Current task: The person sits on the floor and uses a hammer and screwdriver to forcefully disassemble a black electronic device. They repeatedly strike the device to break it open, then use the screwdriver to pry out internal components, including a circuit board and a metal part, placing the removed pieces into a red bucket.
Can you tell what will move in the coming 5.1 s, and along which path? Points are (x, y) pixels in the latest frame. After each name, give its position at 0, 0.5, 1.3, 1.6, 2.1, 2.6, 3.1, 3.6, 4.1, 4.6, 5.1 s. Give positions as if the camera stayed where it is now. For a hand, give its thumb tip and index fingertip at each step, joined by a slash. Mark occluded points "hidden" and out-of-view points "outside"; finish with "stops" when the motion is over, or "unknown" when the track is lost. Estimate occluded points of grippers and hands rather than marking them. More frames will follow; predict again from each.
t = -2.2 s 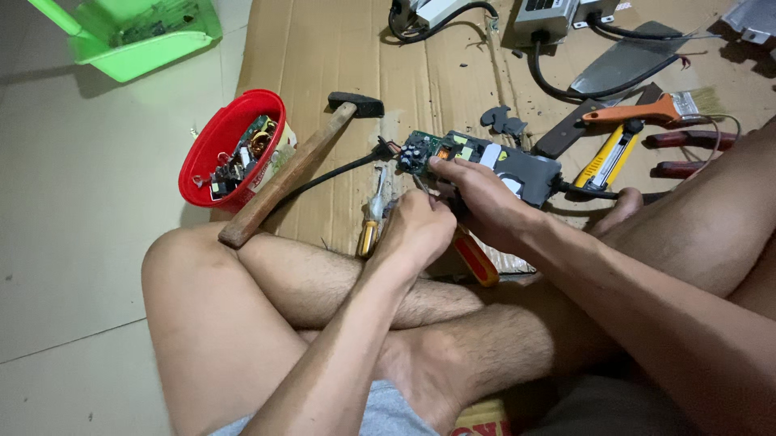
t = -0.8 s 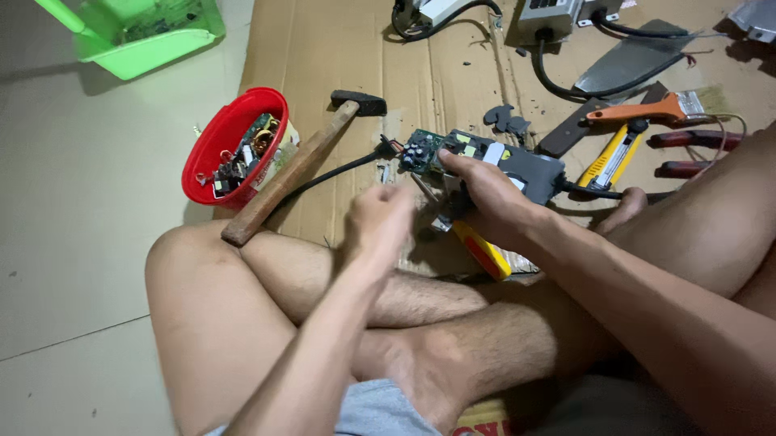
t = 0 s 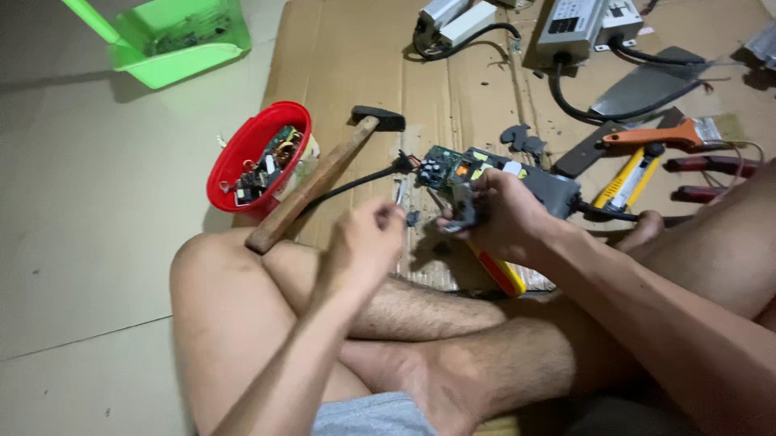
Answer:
yellow and red screwdriver: (491, 264) (491, 264) (491, 264) (491, 264) (491, 264) (491, 264) (401, 223) (322, 200) stops
small amber-handled screwdriver: (400, 194) (400, 194) (396, 221) (378, 204) (381, 207) (375, 224) (349, 225) (375, 235) (383, 252) (383, 249) (385, 242)
small metal part with gray coating: (461, 210) (483, 191) (454, 210) (447, 209) (451, 209) (437, 209) (410, 205) (439, 215) (442, 231) (436, 221) (425, 235)
left hand: (396, 212)/(401, 213) (477, 278)/(469, 278) (394, 247)/(386, 230) (381, 212)/(364, 208) (383, 212)/(385, 229) (376, 226)/(383, 219) (346, 213)/(355, 216) (387, 231)/(389, 233) (392, 251)/(402, 245) (392, 246)/(399, 243) (396, 245)/(396, 265)
right hand: (468, 183)/(460, 194) (487, 158)/(458, 178) (452, 196)/(452, 205) (447, 217)/(447, 214) (455, 179)/(453, 218) (442, 244)/(461, 215) (396, 229)/(402, 215) (441, 233)/(447, 207) (453, 213)/(450, 213) (448, 209)/(448, 211) (437, 221)/(439, 223)

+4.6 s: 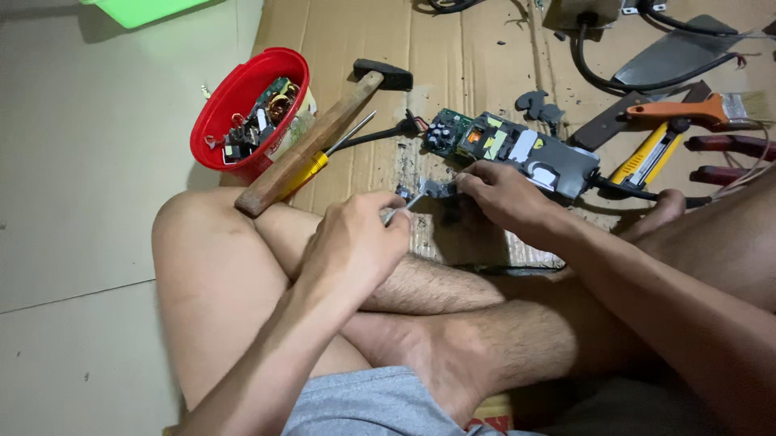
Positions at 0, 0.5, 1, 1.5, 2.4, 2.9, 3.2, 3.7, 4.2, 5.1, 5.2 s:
yellow and red screwdriver: (318, 161) (318, 161) (318, 161) (318, 161) (318, 161) (318, 161) (318, 161) (318, 161) (341, 146) (348, 177) (357, 181)
small amber-handled screwdriver: (388, 217) (393, 208) (414, 216) (420, 219) (426, 204) (436, 212) (431, 211) (397, 180) (409, 208) stops
small metal part with gray coating: (443, 190) (429, 205) (445, 197) (447, 197) (445, 193) (445, 197) (446, 195) (445, 204) (446, 203) (443, 187) (442, 186)
left hand: (399, 214)/(404, 211) (404, 213)/(400, 235) (415, 227)/(415, 217) (418, 237)/(430, 223) (426, 213)/(428, 225) (431, 227)/(431, 229) (432, 229)/(428, 222) (391, 192)/(393, 171) (365, 184)/(334, 153) (346, 184)/(321, 157) (351, 190)/(334, 172)
right hand: (458, 177)/(455, 180) (444, 190)/(444, 193) (453, 216)/(463, 193) (454, 205)/(464, 198) (447, 203)/(467, 207) (448, 212)/(464, 208) (443, 208)/(468, 211) (445, 215)/(470, 208) (440, 225)/(449, 201) (444, 201)/(438, 198) (447, 198)/(443, 200)

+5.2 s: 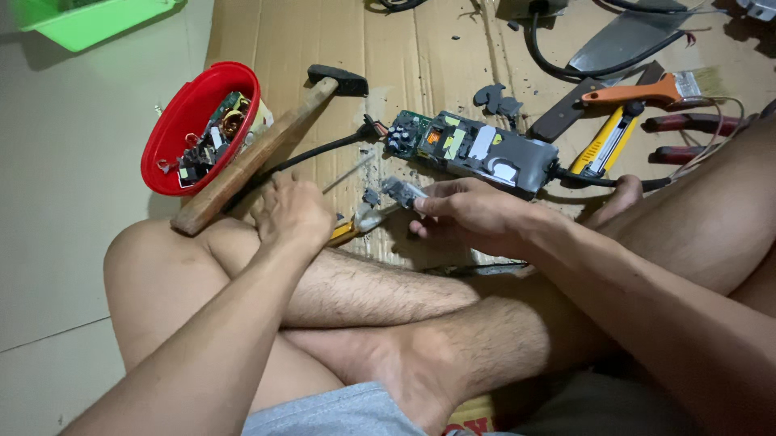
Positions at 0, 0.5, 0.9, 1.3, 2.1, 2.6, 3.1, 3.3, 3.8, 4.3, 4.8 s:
yellow and red screwdriver: (313, 199) (317, 188) (324, 234) (315, 202) (292, 182) stops
small amber-handled screwdriver: (363, 223) (363, 223) (363, 223) (363, 223) (372, 198) (366, 231) (362, 219) (361, 219) (370, 221) (374, 215) (394, 224)
small metal part with gray coating: (404, 194) (415, 182) (423, 178) (424, 193) (417, 213) (417, 213) (415, 196) (418, 195) (415, 196) (417, 193) (423, 188)
left hand: (314, 205)/(296, 187) (325, 197)/(318, 196) (349, 231)/(359, 225) (324, 213)/(324, 195) (364, 218)/(368, 204) (369, 227)/(377, 246) (363, 221)/(363, 234) (365, 231)/(361, 224) (378, 227)/(383, 217) (382, 236)/(389, 226) (400, 231)/(400, 216)
right hand: (408, 206)/(408, 207) (420, 192)/(416, 202) (446, 187)/(454, 205) (445, 170)/(449, 180) (424, 181)/(435, 197) (425, 182)/(437, 191) (409, 197)/(429, 185) (420, 214)/(428, 176) (422, 209)/(434, 182) (419, 212)/(434, 184) (425, 213)/(436, 181)

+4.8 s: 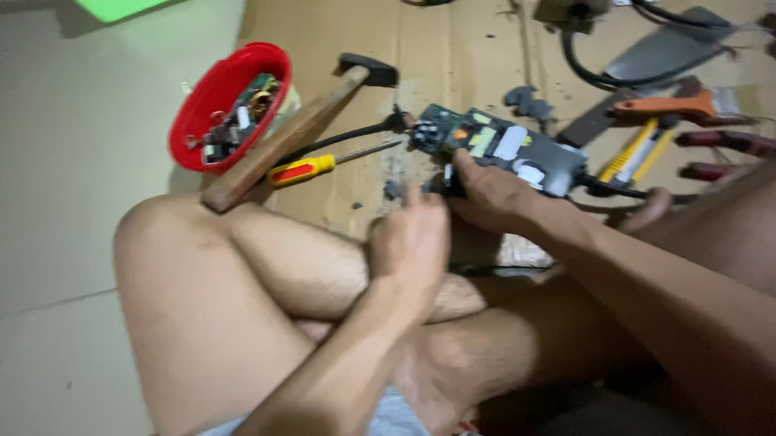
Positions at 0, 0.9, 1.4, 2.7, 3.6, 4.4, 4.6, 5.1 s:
small amber-handled screwdriver: (418, 216) (411, 215) (409, 217) (423, 215) (394, 209) (397, 209) (410, 217) (409, 213)
left hand: (421, 224)/(421, 209) (408, 231)/(416, 218) (408, 221)/(414, 213) (436, 206)/(429, 209) (402, 219)/(390, 200) (407, 221)/(414, 211) (410, 216)/(416, 209) (409, 214)/(415, 210)

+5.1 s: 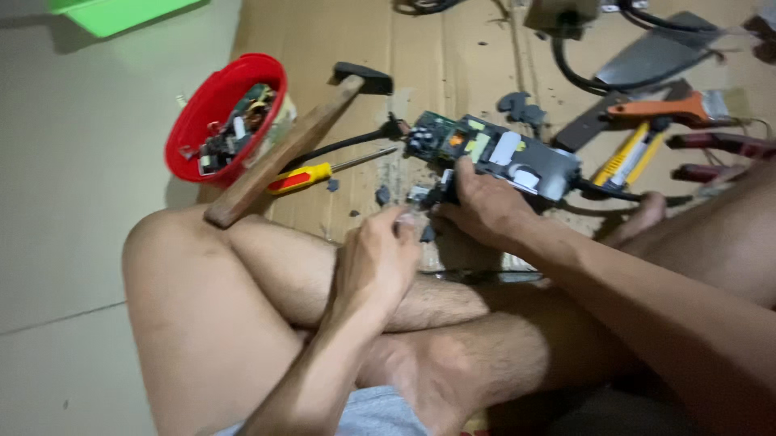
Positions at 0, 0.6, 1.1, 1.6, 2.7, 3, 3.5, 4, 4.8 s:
small metal part with gray coating: (433, 191) (435, 193) (435, 190) (429, 194) (426, 197) (424, 183) (447, 178) (437, 185) (438, 186)
left hand: (407, 220)/(412, 216) (406, 220)/(415, 212) (401, 218)/(404, 212) (408, 223)/(416, 217) (404, 215)/(407, 216) (404, 213)/(408, 215) (401, 219)/(405, 217) (401, 222)/(400, 217) (418, 232)/(424, 222)
right hand: (435, 209)/(461, 185) (439, 211)/(460, 185) (436, 206)/(459, 185) (446, 207)/(450, 183) (432, 205)/(426, 195) (445, 205)/(435, 200) (460, 198)/(446, 161) (445, 207)/(447, 183) (445, 207)/(448, 193)

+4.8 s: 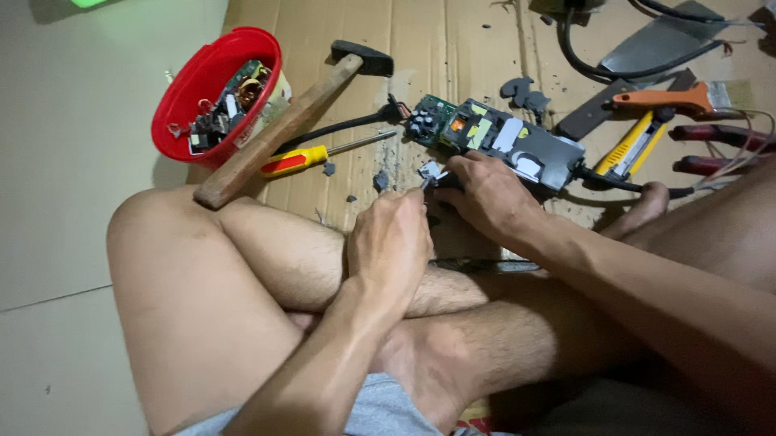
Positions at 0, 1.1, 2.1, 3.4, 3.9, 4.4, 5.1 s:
small amber-handled screwdriver: (412, 200) (413, 199) (416, 201) (394, 204) (389, 203) (403, 205) (414, 210)
small metal part with gray coating: (436, 174) (437, 174) (438, 175) (435, 185) (429, 185) (426, 183) (422, 182)
left hand: (417, 219)/(422, 210) (410, 222)/(415, 196) (408, 227)/(419, 206) (387, 199)/(395, 196) (391, 206)/(392, 196) (402, 212)/(411, 207) (423, 229)/(417, 209)
right hand: (444, 196)/(447, 181) (444, 193)/(447, 179) (446, 196)/(446, 182) (431, 192)/(433, 184) (449, 184)/(468, 191) (418, 200)/(439, 170) (423, 203)/(441, 170)

